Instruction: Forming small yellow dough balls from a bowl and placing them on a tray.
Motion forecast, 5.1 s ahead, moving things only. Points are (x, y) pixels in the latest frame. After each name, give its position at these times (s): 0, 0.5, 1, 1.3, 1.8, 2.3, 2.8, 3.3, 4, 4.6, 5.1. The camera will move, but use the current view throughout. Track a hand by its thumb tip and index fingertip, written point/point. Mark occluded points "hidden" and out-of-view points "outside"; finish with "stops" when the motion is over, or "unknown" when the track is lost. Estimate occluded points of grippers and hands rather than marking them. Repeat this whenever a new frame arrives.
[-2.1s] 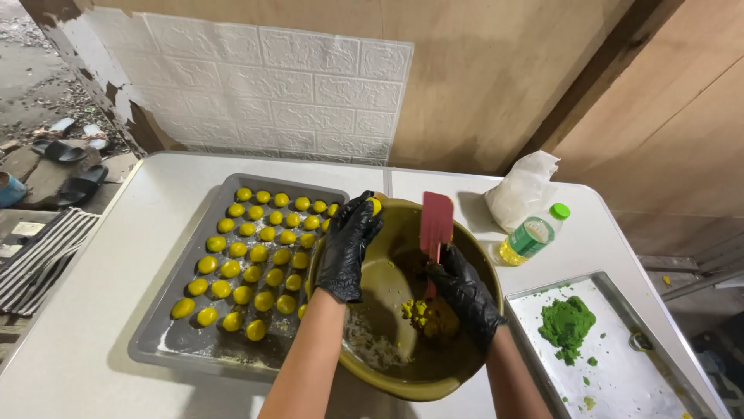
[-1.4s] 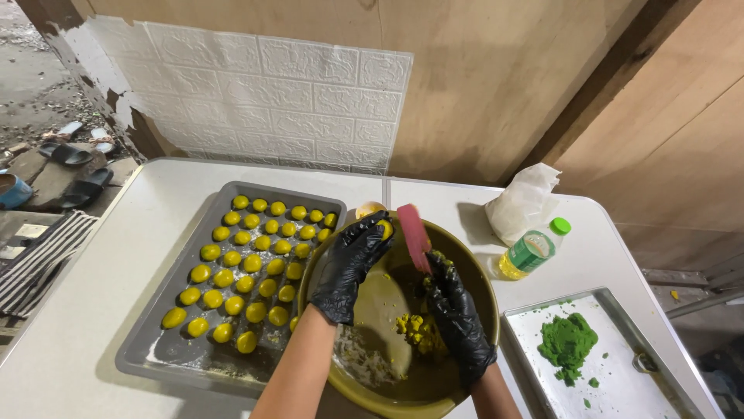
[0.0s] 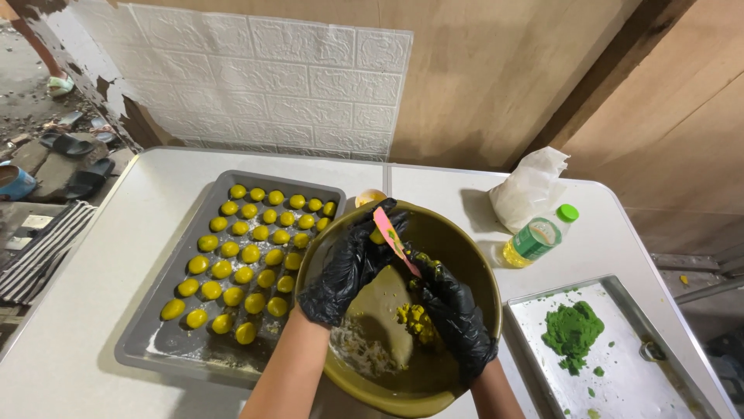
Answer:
pink spatula: (398, 247) (392, 251) (391, 250) (390, 251) (389, 258) (394, 254) (411, 245) (404, 247) (408, 245) (426, 238) (416, 242)
smooth yellow dough ball: (378, 235) (370, 239) (366, 237) (364, 237) (360, 233) (357, 230) (385, 230) (383, 222) (387, 226) (381, 222) (377, 216)
left hand: (373, 238)/(376, 213) (356, 217)/(380, 206) (346, 215)/(375, 204) (351, 213)/(372, 205) (343, 210)/(372, 210) (339, 207)/(364, 203) (344, 225)/(377, 216) (343, 216)/(366, 207) (339, 223)/(368, 217) (337, 231)/(374, 228) (349, 229)/(396, 233)
right hand: (421, 288)/(418, 256) (412, 289)/(410, 260) (418, 289)/(413, 261) (416, 288)/(417, 262) (413, 285)/(414, 264) (423, 283)/(424, 259) (429, 287)/(427, 254) (418, 288)/(415, 257) (426, 280)/(424, 256) (439, 278)/(438, 256) (434, 278)/(430, 250)

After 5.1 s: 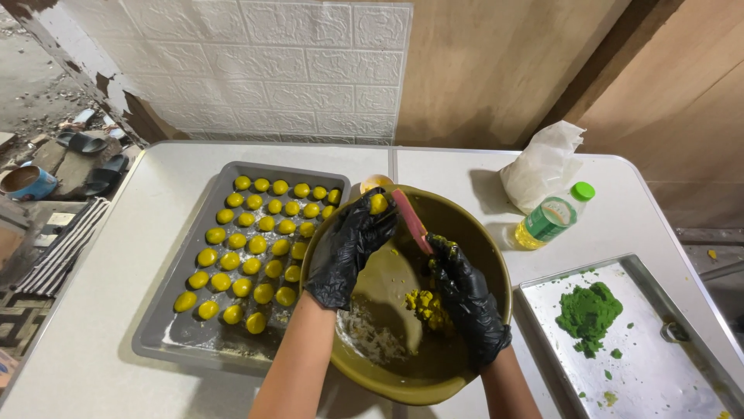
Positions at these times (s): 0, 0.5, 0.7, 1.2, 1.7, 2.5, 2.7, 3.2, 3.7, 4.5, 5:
left hand: (350, 218)/(398, 221) (361, 213)/(397, 225) (364, 207)/(388, 217) (378, 208)/(376, 204) (379, 209)/(377, 207) (350, 208)/(373, 206) (345, 210)/(373, 205) (387, 210)/(379, 210) (388, 212)/(379, 203) (394, 213)/(388, 198) (389, 215)/(383, 200)
right hand: (438, 266)/(432, 237) (430, 276)/(432, 242) (435, 271)/(438, 240) (429, 279)/(429, 242) (425, 276)/(421, 247) (427, 269)/(426, 243) (439, 266)/(435, 240) (433, 270)/(431, 244) stops

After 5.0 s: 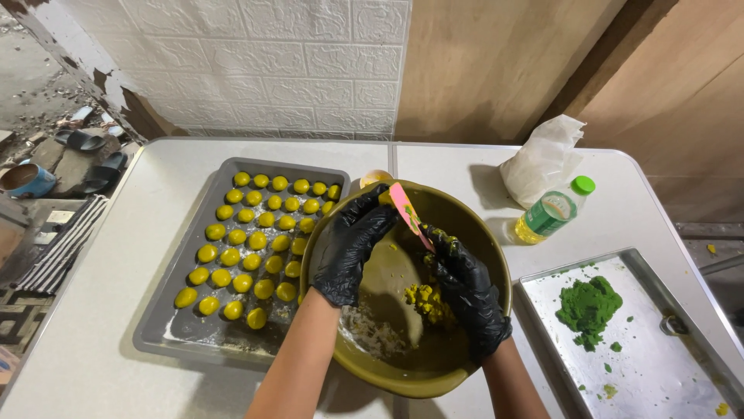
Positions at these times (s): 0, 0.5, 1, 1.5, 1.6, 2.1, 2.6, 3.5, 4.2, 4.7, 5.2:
smooth yellow dough ball: (386, 199) (391, 203) (381, 205) (380, 210) (377, 213) (387, 208) (382, 212) (390, 209) (392, 209) (377, 208) (384, 205)
left hand: (390, 207)/(384, 192) (382, 204)/(381, 196) (371, 197)/(372, 191) (365, 202)/(373, 198) (367, 201)/(379, 199) (366, 197)/(375, 193) (369, 199)/(380, 193) (361, 212)/(404, 212) (377, 204)/(377, 181) (364, 200)/(375, 185) (367, 203)/(375, 189)
right hand: (431, 259)/(434, 234) (433, 261)/(429, 236) (438, 258)/(439, 238) (429, 271)/(426, 242) (427, 269)/(424, 244) (428, 264)/(424, 236) (425, 259)/(422, 239) (425, 257)/(421, 239) (430, 254)/(430, 240) (419, 259)/(418, 244) (425, 258)/(427, 238)

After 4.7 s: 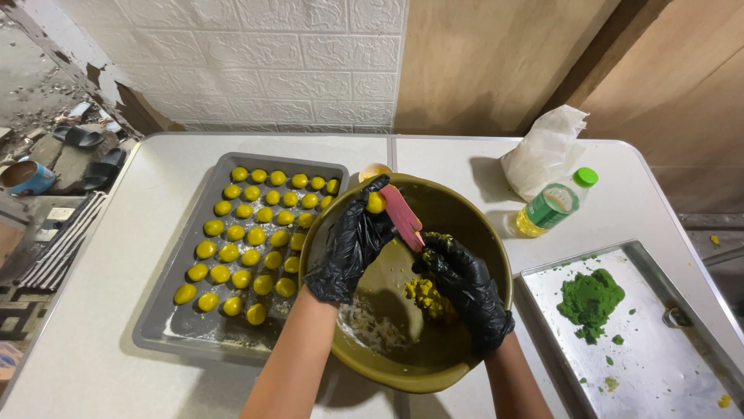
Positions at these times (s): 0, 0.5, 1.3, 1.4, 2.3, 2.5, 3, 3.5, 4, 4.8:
pink spatula: (408, 227) (409, 220) (417, 219) (416, 221) (413, 219) (420, 219) (446, 208) (416, 219) stops
smooth yellow dough ball: (375, 203) (383, 199) (386, 198) (389, 201) (387, 200) (395, 201) (390, 197) (391, 201) stops
left hand: (362, 195)/(374, 179) (365, 198)/(373, 183) (375, 196)/(377, 177) (376, 196)/(377, 178) (381, 179)/(380, 187) (354, 182)/(395, 185) (391, 196)/(387, 188) (388, 192)/(384, 192) (374, 193)/(378, 187) (374, 198)/(375, 190)
right hand: (418, 255)/(417, 240) (425, 253)/(426, 233) (428, 252)/(430, 232) (427, 254)/(427, 234) (421, 253)/(425, 235) (429, 248)/(429, 232) (441, 246)/(440, 230) (431, 252)/(433, 232) stops

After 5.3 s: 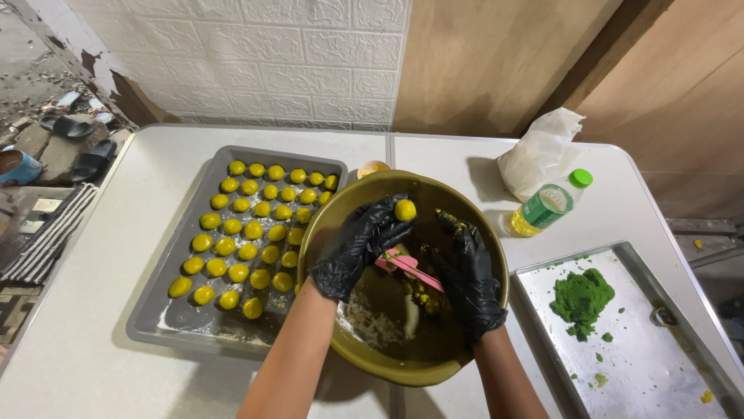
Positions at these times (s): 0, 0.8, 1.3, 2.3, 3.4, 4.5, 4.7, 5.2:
smooth yellow dough ball: (405, 209) (434, 227) (431, 227) (250, 307) (273, 313) stops
left hand: (389, 202)/(394, 197) (441, 236)/(437, 211) (434, 239)/(431, 211) (257, 307)/(250, 278) (281, 319)/(278, 290) (289, 317)/(275, 265) (287, 319)/(271, 261) (338, 259)/(265, 204)
right hand: (417, 250)/(440, 218) (446, 235)/(457, 214) (463, 233)/(469, 218) (447, 267)/(444, 251) (447, 272)/(457, 244) (443, 268)/(454, 242) (452, 271)/(459, 240) (436, 273)/(435, 244)

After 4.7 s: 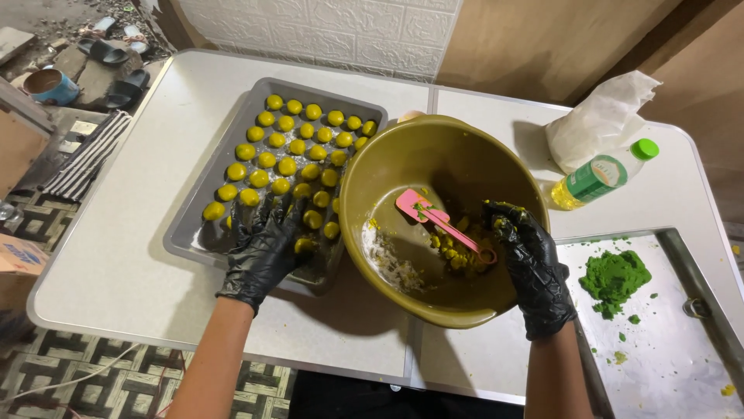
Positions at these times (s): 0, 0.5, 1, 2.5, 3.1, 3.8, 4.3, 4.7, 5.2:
rough lump of yellow dough: hidden hidden hidden hidden hidden hidden (458, 183) (484, 183) (499, 183)
left hand: (315, 255)/(305, 196) (385, 191)/(319, 121) (431, 164)/(411, 116) (424, 170)/(412, 117) stops
right hand: (494, 225)/(506, 195) (472, 228)/(476, 199) (447, 229)/(452, 205) (436, 225)/(441, 221) (447, 206)/(451, 192) (428, 205)/(437, 188) (451, 168)/(458, 159) (481, 149)/(482, 159) (502, 159)/(494, 168)

